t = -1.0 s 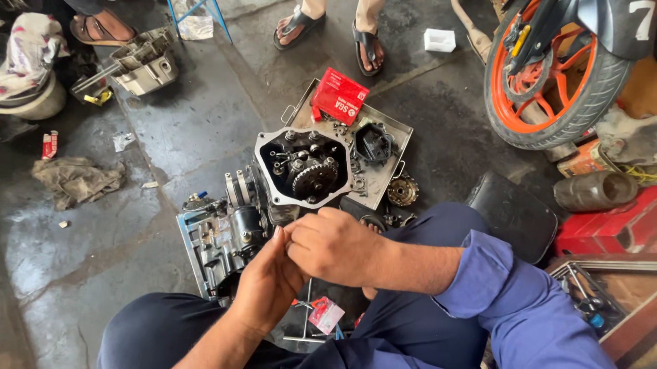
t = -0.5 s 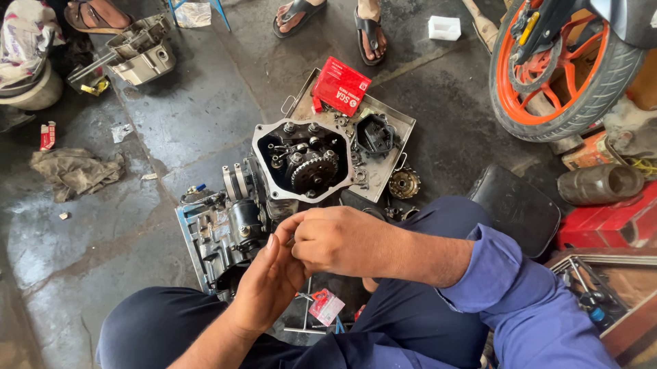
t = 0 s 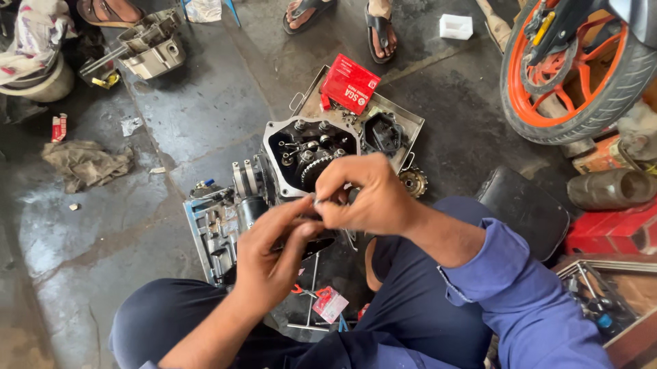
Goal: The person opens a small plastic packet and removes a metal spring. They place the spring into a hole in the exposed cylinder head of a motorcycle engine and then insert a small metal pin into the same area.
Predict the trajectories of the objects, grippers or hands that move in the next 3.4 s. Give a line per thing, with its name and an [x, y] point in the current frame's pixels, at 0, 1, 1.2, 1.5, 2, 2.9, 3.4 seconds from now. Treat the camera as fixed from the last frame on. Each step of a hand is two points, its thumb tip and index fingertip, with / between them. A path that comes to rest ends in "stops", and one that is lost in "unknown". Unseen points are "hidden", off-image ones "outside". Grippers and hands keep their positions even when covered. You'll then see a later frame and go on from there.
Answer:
small metal socket-head bolt: [315, 200] [300, 215] [298, 217] [298, 221] stops
left hand: [307, 227]/[308, 202] [300, 220]/[295, 206] [300, 222]/[291, 205] [302, 230]/[294, 209] [300, 230]/[294, 210] [304, 227]/[285, 206] [302, 235]/[278, 197]
right hand: [322, 203]/[329, 197] [310, 217]/[309, 207] [308, 219]/[307, 209] [306, 225]/[307, 214] [310, 218]/[302, 215] [310, 216]/[313, 222] [305, 217]/[311, 219]

